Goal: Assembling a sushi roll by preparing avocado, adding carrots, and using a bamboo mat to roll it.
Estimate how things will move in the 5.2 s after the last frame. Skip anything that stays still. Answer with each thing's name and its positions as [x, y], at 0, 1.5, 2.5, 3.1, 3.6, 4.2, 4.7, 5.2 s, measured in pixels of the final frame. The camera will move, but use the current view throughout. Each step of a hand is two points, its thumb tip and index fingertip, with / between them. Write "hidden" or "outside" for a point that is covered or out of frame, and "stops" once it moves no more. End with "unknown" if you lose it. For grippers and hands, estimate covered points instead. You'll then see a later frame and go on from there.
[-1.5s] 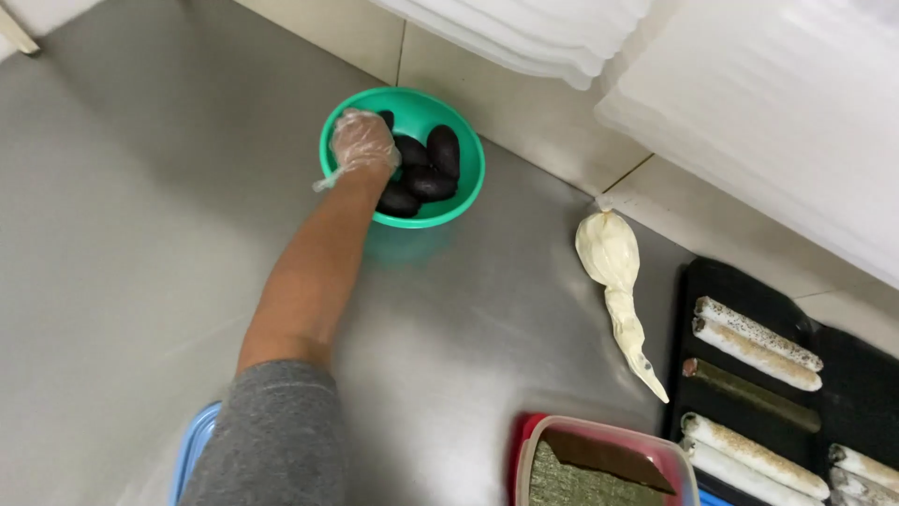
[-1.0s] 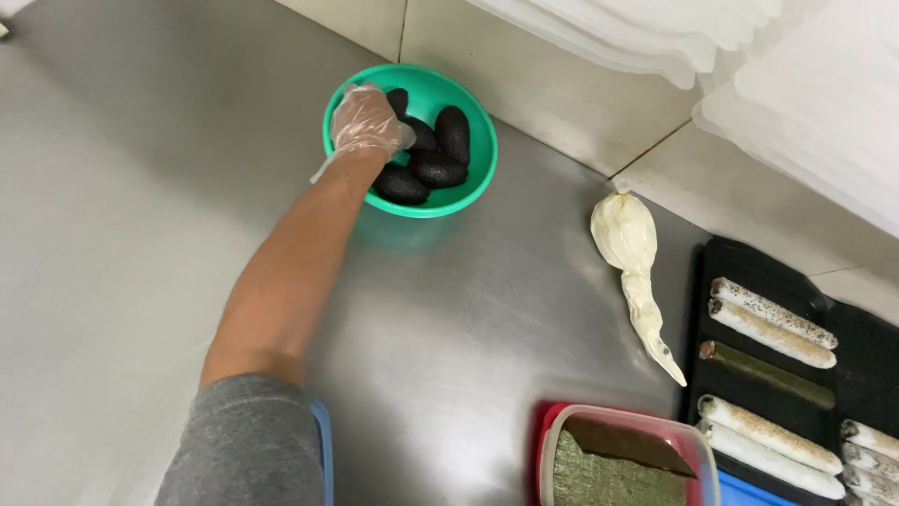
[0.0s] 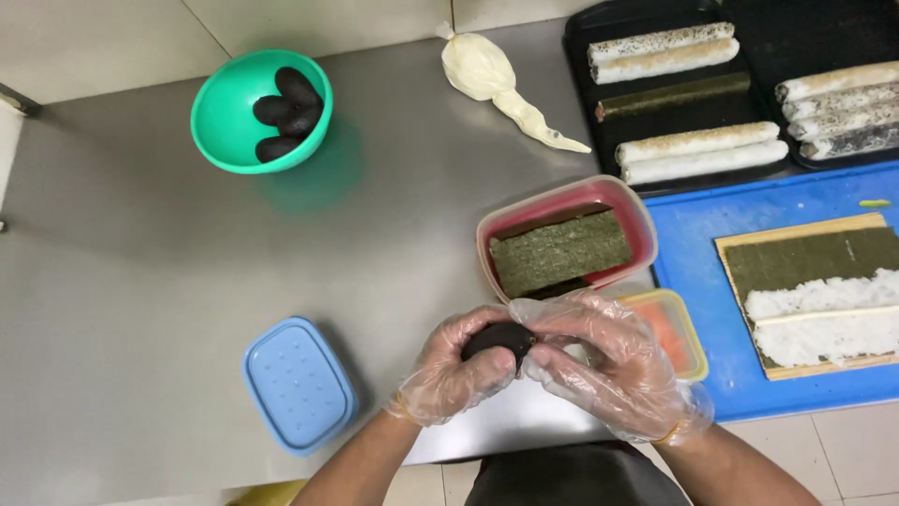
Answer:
dark avocado (later its pitless half): [499, 344] outside outside outside outside outside outside outside
left hand: [509, 360]/[529, 327] outside outside outside outside outside outside outside
right hand: [535, 359]/[533, 328] outside outside [600, 475]/[585, 450] [753, 491]/[746, 488] outside outside outside

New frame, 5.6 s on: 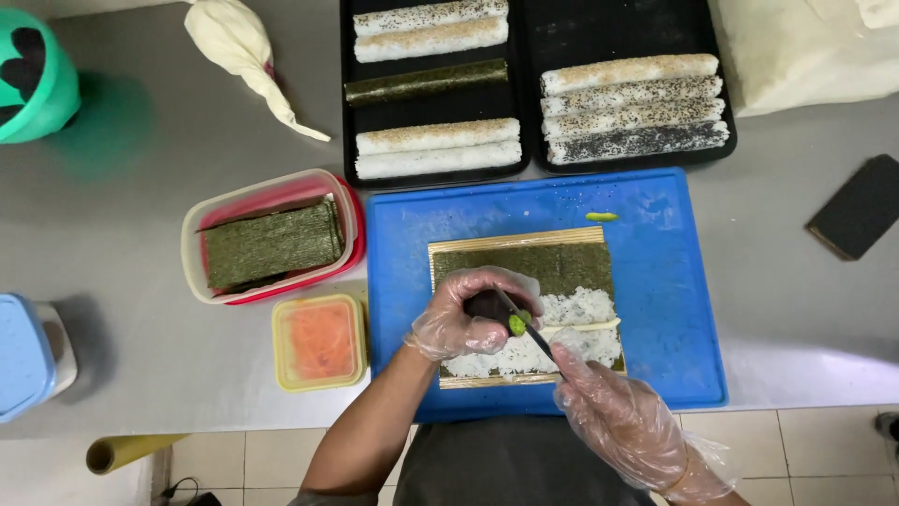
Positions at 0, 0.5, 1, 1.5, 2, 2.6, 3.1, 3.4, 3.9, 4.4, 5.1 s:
dark avocado (later its pitless half): [494, 312] [525, 319] [496, 310] [513, 316] [500, 313] [469, 284] [461, 270] [512, 297] [575, 311] [560, 309] [453, 268]
black-handled knife: [535, 336] [560, 342] [541, 364] [568, 351] [527, 325] [508, 348] [683, 298] [711, 281] [679, 293] stops
left hand: [505, 336]/[530, 299] [511, 321]/[550, 285] [498, 294]/[512, 281] [494, 313]/[518, 290] [507, 322]/[512, 279] [458, 250]/[465, 238] [442, 247]/[458, 235] [509, 305]/[514, 253] [578, 319]/[570, 267] [557, 278]/[563, 279] [447, 238]/[476, 264]
right hand: [565, 392]/[557, 357] [563, 390]/[556, 347] [554, 408]/[548, 357] [582, 383]/[568, 329] [542, 363]/[532, 310] [521, 385]/[518, 337] [678, 327]/[684, 308] [720, 302]/[731, 288] [572, 317]/[572, 277] [560, 330]/[559, 274] [676, 220]/[715, 190]

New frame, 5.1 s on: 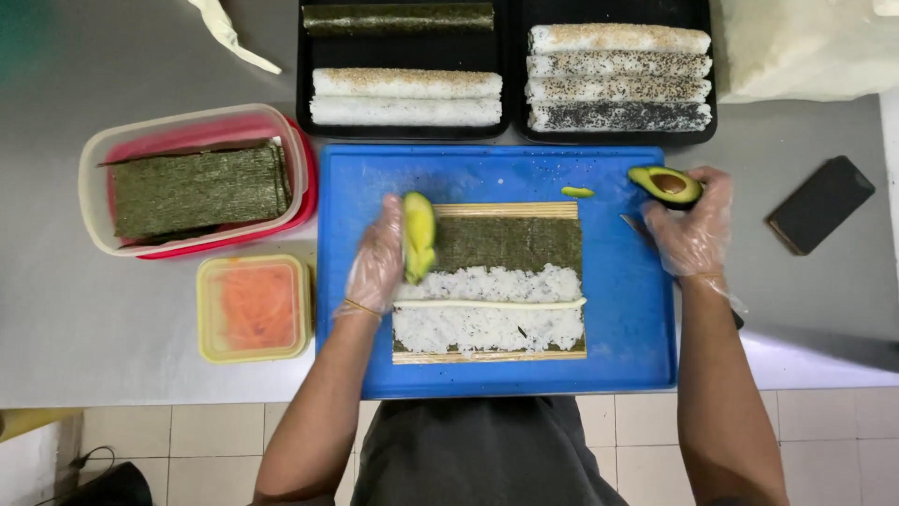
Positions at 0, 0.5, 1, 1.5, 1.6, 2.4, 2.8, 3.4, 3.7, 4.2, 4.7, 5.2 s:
dark avocado (later its pitless half): [417, 236] [362, 224] [357, 233] [357, 233] [357, 233] [344, 231] [450, 318] [501, 326] [497, 325] [504, 327] [507, 334] [514, 335]
left hand: [414, 200]/[442, 234] [364, 219]/[339, 214] [478, 355]/[475, 339] [251, 428]/[251, 417] [202, 410]/[199, 408] [357, 371]/[360, 364] [437, 309]/[426, 294] [489, 317]/[486, 318] [487, 313]/[481, 307] [503, 333]/[497, 317] [501, 336]/[499, 324] [499, 333]/[494, 325]
right hand: [650, 204]/[692, 177] [516, 336]/[528, 333] [484, 353]/[491, 341] [449, 371]/[453, 370] [450, 371]/[451, 369] [322, 260]/[333, 189] [425, 275]/[430, 269] [508, 273]/[500, 282] [497, 273]/[494, 278] [510, 270]/[503, 277] [517, 278]/[512, 290] [522, 272]/[507, 295]

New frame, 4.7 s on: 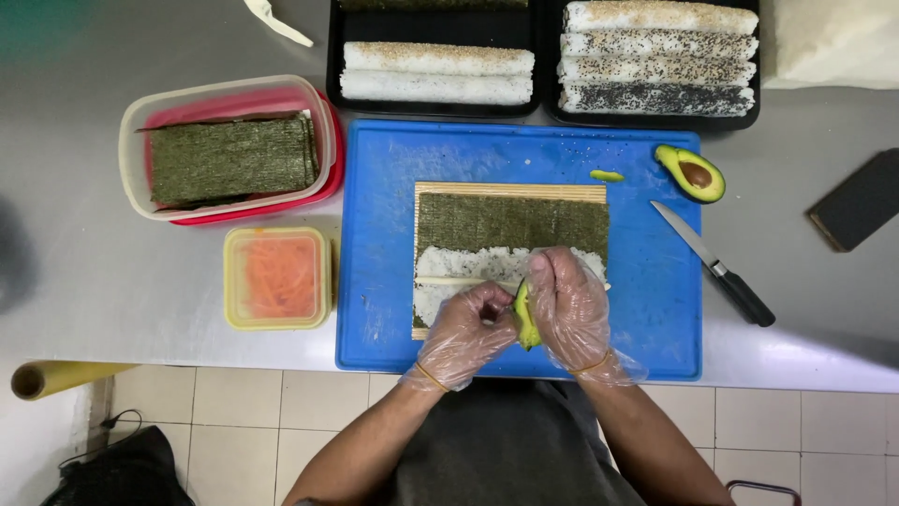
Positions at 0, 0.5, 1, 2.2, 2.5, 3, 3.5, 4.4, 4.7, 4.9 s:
dark avocado (later its pitless half): [525, 315] [532, 316] [538, 317] [514, 293] [523, 297] [532, 311] [532, 310] [527, 297] stops
left hand: [519, 317]/[517, 306] [517, 314]/[513, 306] [527, 329]/[531, 322] [490, 279]/[485, 262] [508, 294]/[501, 280] [520, 302]/[517, 294] [526, 295]/[526, 281] [506, 279]/[512, 266] [502, 274]/[514, 267] [497, 273]/[506, 269]
right hand: [539, 257]/[533, 270] [545, 249]/[528, 273] [550, 250]/[530, 279] [509, 257]/[496, 239] [516, 257]/[509, 251] [534, 259]/[528, 272] [541, 252]/[532, 274] [542, 242]/[512, 261] [534, 249]/[509, 269] [522, 257]/[512, 271]

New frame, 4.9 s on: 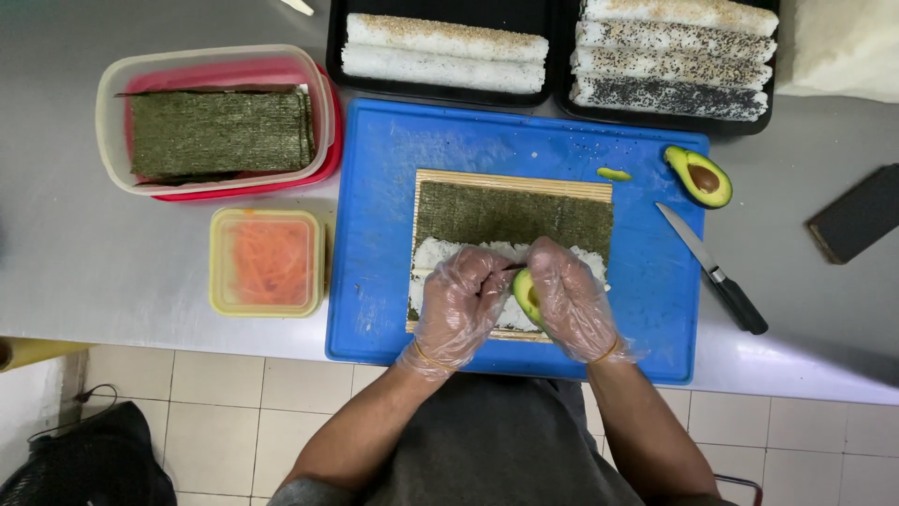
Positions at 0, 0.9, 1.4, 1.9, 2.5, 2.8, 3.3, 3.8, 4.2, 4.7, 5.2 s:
dark avocado (later its pitless half): [528, 294] [532, 309] [557, 308] [517, 280] [478, 297] [456, 284] [441, 258] [502, 210] [508, 203] [515, 203] [514, 195]
black-handled knife: [714, 271] [714, 271] [714, 271] [714, 271] [714, 271] [714, 271] [713, 269] [663, 276] [532, 270] [531, 266] [523, 251]
avocado peel: hidden [488, 290] [498, 300] [330, 319] hidden hidden hidden hidden hidden hidden hidden
left hand: [503, 267]/[513, 264] [507, 279]/[495, 285] [498, 264]/[489, 277] [293, 299]/[304, 310] [133, 358]/[174, 342] [309, 385]/[370, 348] [423, 220]/[479, 207] [481, 148]/[545, 184] [489, 141]/[556, 165] [493, 143]/[562, 165] [488, 147]/[556, 159]
right hand: [528, 252]/[516, 265] [492, 334]/[528, 279] [518, 325]/[540, 292] [540, 279]/[511, 251] [487, 282]/[464, 271] [443, 285]/[439, 235] [707, 303]/[734, 274] [660, 306]/[651, 302] [527, 310]/[525, 306] [524, 303]/[530, 292] [533, 282]/[524, 257]

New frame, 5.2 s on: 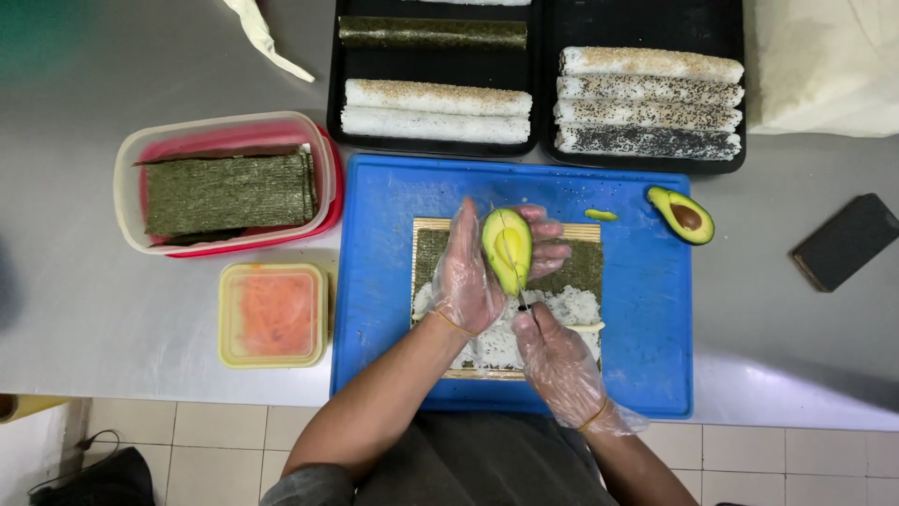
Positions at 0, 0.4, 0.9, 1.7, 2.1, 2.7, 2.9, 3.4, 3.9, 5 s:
dark avocado (later its pitless half): [507, 250] [465, 237] [453, 257] [465, 271] [465, 274] [453, 226] [444, 258] [456, 263] [468, 269] [590, 332]
black-handled knife: [520, 295] [534, 264] [478, 297] [481, 311] [481, 313] [521, 291] [495, 299] [483, 308] [491, 311] [627, 292]
thick avocado wedge: hidden [509, 228] [518, 257] stops
thin avocado slice: hidden hidden hidden hidden hidden [479, 228] [494, 249] stops
left hand: [480, 207]/[544, 215] [456, 227]/[480, 183] [416, 222]/[471, 225] [420, 233]/[476, 246] [423, 237]/[485, 245] [480, 242]/[472, 182] [445, 232]/[483, 186] [407, 217]/[489, 195] [423, 220]/[504, 205] [581, 343]/[581, 342]
right hand: [532, 324]/[522, 299] [530, 290]/[520, 308] [484, 333]/[495, 314] [493, 346]/[491, 331] [487, 342]/[497, 321] [528, 313]/[505, 336] [506, 328]/[494, 348] [498, 332]/[491, 352] [497, 333]/[501, 329] [611, 333]/[608, 315]

